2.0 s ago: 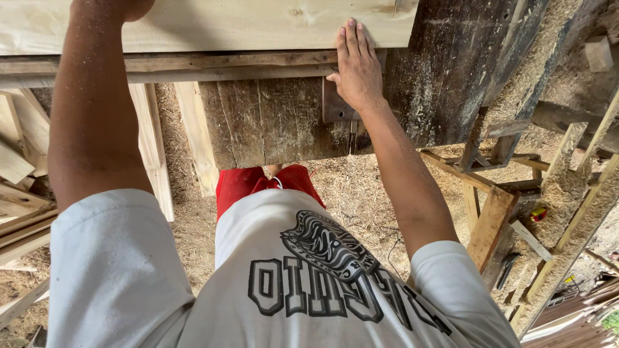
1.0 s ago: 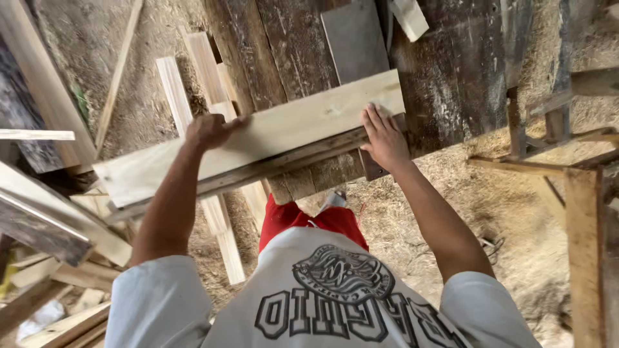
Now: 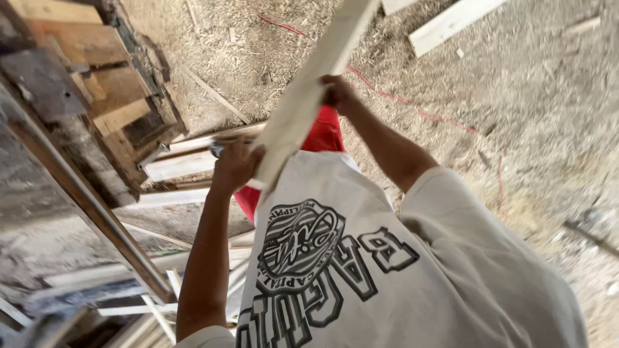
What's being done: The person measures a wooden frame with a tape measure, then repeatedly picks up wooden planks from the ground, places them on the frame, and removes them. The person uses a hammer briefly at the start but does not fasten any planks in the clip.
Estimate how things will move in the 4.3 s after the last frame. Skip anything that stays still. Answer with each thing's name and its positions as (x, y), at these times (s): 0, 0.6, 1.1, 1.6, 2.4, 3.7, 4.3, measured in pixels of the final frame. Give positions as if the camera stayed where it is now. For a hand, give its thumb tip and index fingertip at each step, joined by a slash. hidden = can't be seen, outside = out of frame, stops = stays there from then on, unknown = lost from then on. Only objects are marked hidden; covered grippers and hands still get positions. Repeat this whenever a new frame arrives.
wide pale wooden plank: (311, 89) outside outside outside outside hidden hidden
pale wooden plank with knots: (171, 152) (171, 152) (171, 152) (302, 137) (301, 173) (234, 145) (249, 148)
dark wooden sliding fence frame: hidden hidden hidden hidden hidden (185, 157) (218, 162)
left hand: (262, 146)/(247, 145) (341, 157)/(343, 163) (350, 145)/(356, 145) (328, 124)/(338, 137) (381, 187)/(382, 191) (261, 184)/(257, 177) (276, 188)/(274, 184)
right hand: (317, 71)/(317, 80) (425, 63)/(423, 61) (444, 114)/(443, 99) (477, 132)/(474, 119) (390, 111)/(392, 90) (220, 93)/(229, 99) (199, 75)/(143, 52)

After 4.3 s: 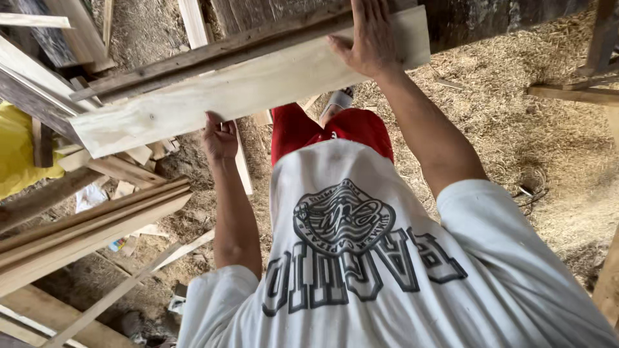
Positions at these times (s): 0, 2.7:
pale wooden plank with knots: (251, 85) (239, 49)
dark wooden sliding fence frame: (232, 53) (230, 2)
left hand: (204, 110)/(209, 108) (208, 84)/(217, 82)
right hand: (326, 36)/outside outside

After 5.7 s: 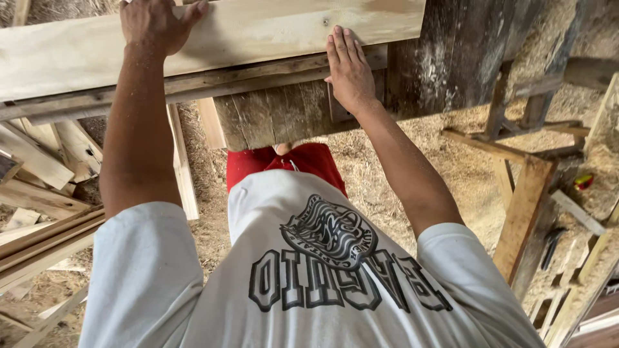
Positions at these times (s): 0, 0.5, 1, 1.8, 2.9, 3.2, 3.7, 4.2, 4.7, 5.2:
pale wooden plank with knots: (218, 39) (217, 16) outside outside (423, 82) outside outside (373, 244) (322, 291) (328, 288)
dark wooden sliding fence frame: (208, 84) (208, 57) outside (252, 224) (252, 224) (252, 224) (252, 224) hidden hidden hidden
right hand: (327, 76)/(331, 35) (330, 61)/(337, 12) (328, 25)/outside (278, 112)/(276, 88) (424, 177)/(426, 153) (489, 23)/outside (535, 31)/outside (353, 245)/(359, 229) (300, 278)/(299, 269) (240, 211)/(233, 191)

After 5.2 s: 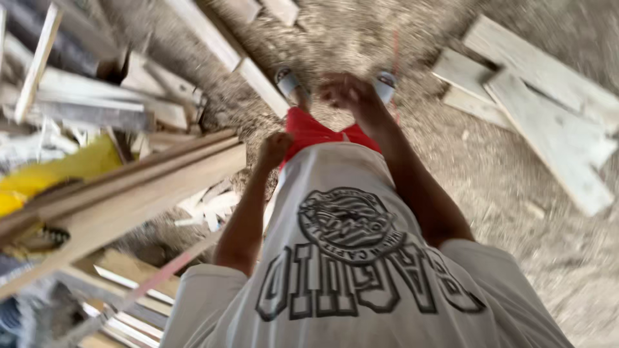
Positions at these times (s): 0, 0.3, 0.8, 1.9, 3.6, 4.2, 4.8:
narrow pale wooden plank: (261, 85) (261, 85) (261, 85) (284, 27) (250, 10) outside outside
dark wooden sliding fence frame: hidden hidden hidden hidden (245, 13) outside (252, 12)
left hand: (288, 136)/(288, 138) (321, 159)/(325, 164) (345, 154)/(324, 166) (307, 67)/(352, 51) (242, 68)/(245, 66) (262, 45)/(256, 40) (238, 55)/(249, 50)
right hand: (340, 91)/(328, 82) (411, 288)/(392, 305) (487, 201)/(492, 170) (350, 49)/(351, 33) outside outside outside

